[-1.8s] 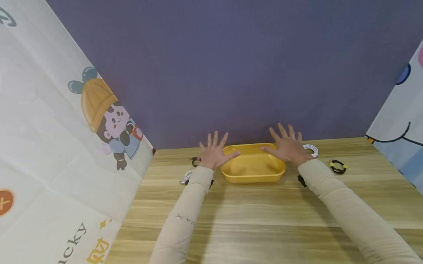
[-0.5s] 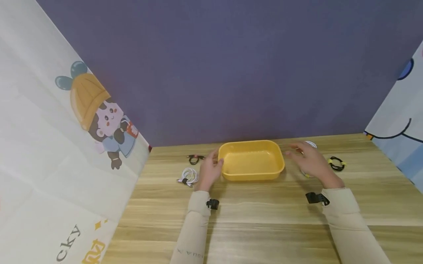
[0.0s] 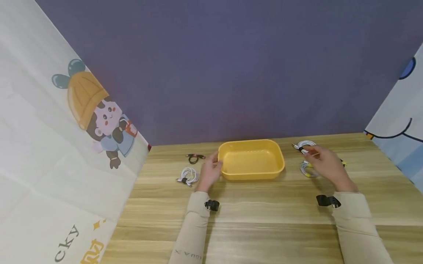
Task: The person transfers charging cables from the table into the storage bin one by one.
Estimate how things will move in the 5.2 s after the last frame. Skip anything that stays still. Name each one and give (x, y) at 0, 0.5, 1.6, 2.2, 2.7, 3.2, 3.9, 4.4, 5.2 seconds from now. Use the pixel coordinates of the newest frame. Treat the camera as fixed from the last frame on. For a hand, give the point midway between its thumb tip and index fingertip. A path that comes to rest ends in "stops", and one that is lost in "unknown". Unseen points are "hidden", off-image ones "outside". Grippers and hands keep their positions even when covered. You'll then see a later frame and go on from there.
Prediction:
coiled white cable with yellow ties: (309, 169) (309, 169) (309, 169) (307, 170) (306, 168) (303, 164) (301, 161) (299, 159) (293, 157)
right hand: (308, 151) (313, 159) (314, 167) (314, 168) (313, 165) (311, 160) (309, 158) (307, 155) (302, 153)

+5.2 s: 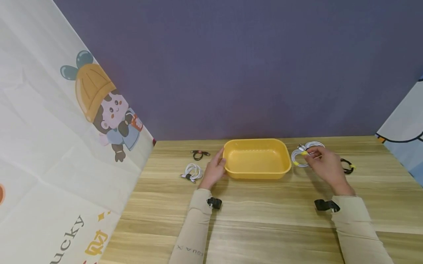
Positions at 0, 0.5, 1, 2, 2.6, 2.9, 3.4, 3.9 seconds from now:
coiled white cable with yellow ties: (300, 158) (297, 157) (293, 157) (285, 159) (281, 160) (277, 160) (274, 160) (270, 165)
right hand: (310, 154) (307, 155) (304, 154) (295, 155) (290, 156) (285, 156) (280, 156) (275, 159)

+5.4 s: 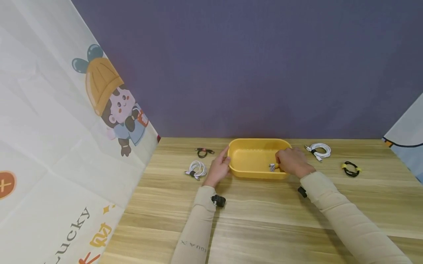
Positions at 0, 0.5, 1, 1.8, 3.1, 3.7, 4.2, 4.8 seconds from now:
coiled white cable with black strap: (319, 150) (319, 150) (319, 150) (319, 150) (319, 150) (318, 150) (317, 152) (312, 156)
right hand: (285, 164) (288, 164) (282, 162) (282, 153) (312, 151) (315, 152) (316, 155) (314, 162)

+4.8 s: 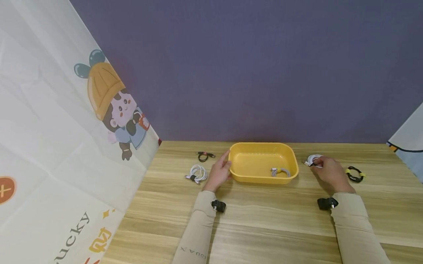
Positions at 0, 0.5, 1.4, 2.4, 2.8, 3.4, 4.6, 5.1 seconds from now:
coiled white cable with black strap: (315, 161) (314, 160) (314, 158) (313, 153) (311, 151) (308, 148) (295, 147) (293, 143)
right hand: (317, 166) (317, 167) (316, 164) (314, 159) (313, 157) (309, 155) (298, 154) (296, 151)

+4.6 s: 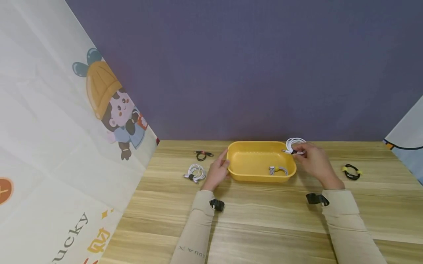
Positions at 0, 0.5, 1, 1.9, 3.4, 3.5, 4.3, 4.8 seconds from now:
coiled white cable with black strap: (295, 146) (292, 142) (288, 136) (283, 139) (277, 150) (277, 150) (277, 152) (276, 153)
right hand: (297, 153) (295, 150) (291, 143) (286, 147) (279, 157) stops

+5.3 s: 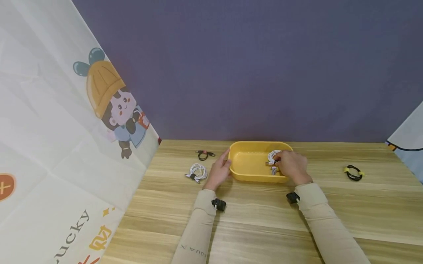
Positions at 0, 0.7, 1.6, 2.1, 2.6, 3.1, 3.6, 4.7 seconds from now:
right hand: (277, 162) (279, 166) (278, 161) (279, 160) (281, 159) (290, 153) (309, 151) (347, 160)

